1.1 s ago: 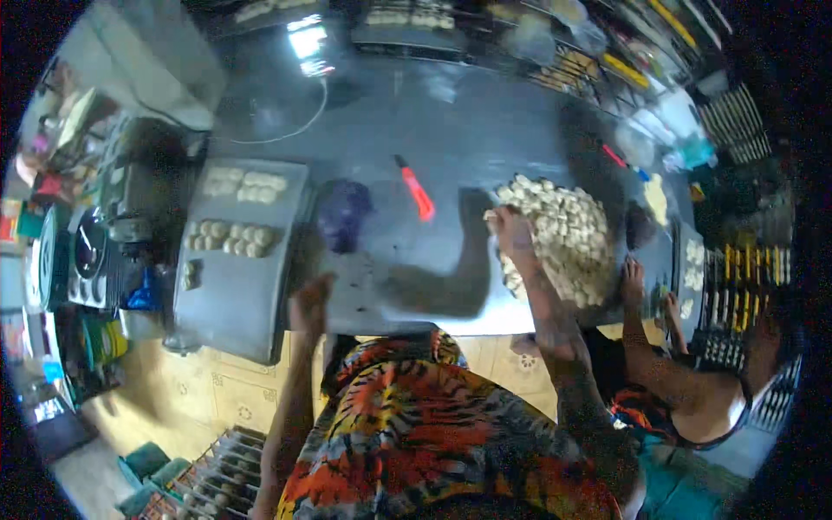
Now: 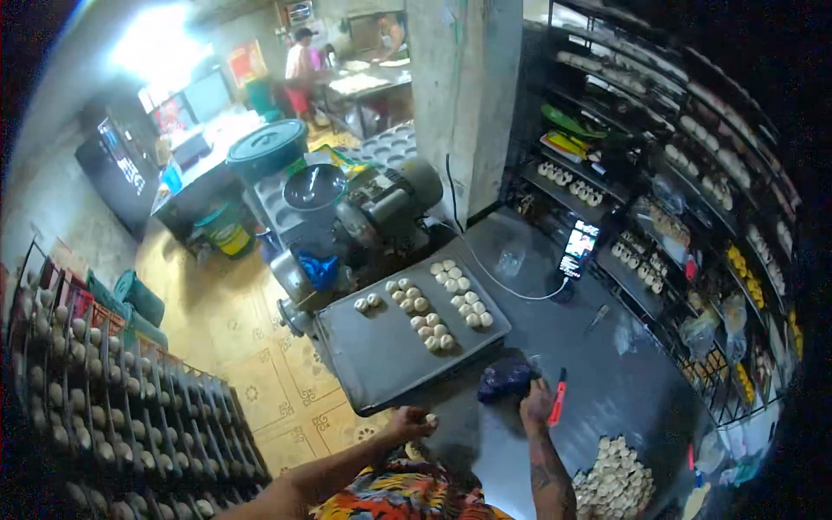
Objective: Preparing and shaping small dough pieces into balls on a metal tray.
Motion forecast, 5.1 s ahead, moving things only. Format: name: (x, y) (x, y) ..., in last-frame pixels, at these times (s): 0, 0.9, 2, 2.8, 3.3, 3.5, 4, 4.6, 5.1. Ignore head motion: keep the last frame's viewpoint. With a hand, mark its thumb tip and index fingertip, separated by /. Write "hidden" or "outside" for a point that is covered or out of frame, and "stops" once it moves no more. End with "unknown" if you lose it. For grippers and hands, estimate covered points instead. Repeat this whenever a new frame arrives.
small white dough piece: (430, 419) (478, 412) (472, 409) (432, 394) (406, 382) (381, 356) (372, 333) (362, 307) (362, 307)
small white dough piece: hidden hidden hidden hidden hidden hidden hidden (527, 452) (432, 389)
left hand: (435, 429)/(434, 430) (482, 425)/(487, 410) (470, 413)/(473, 412) (462, 437)/(463, 431) (403, 383)/(409, 384) (376, 359)/(380, 354) (359, 327)/(372, 311) (460, 421)/(465, 422) (429, 390)/(432, 390)
right hand: (533, 396)/(532, 388) (496, 408)/(494, 410) (480, 420)/(483, 413) (467, 434)/(469, 428) (418, 393)/(417, 387) (390, 375)/(392, 365) (444, 439)/(448, 431) (524, 457)/(524, 455) (528, 397)/(529, 383)

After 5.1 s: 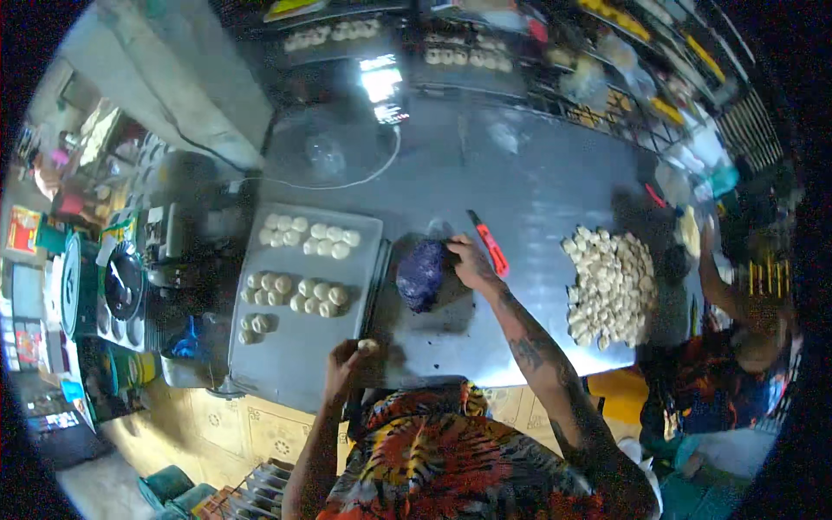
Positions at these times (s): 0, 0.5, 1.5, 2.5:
small white dough piece: (368, 346) (391, 371) (412, 335) (413, 334)
pinch of purple filling: hidden (444, 248) (437, 314) hidden
left hand: (366, 351)/(369, 346) (394, 370)/(392, 367) (408, 338)/(411, 335) (412, 341)/(412, 336)
right hand: (457, 260)/(446, 248) (452, 270)/(443, 260) (436, 321)/(434, 315) (427, 338)/(422, 331)

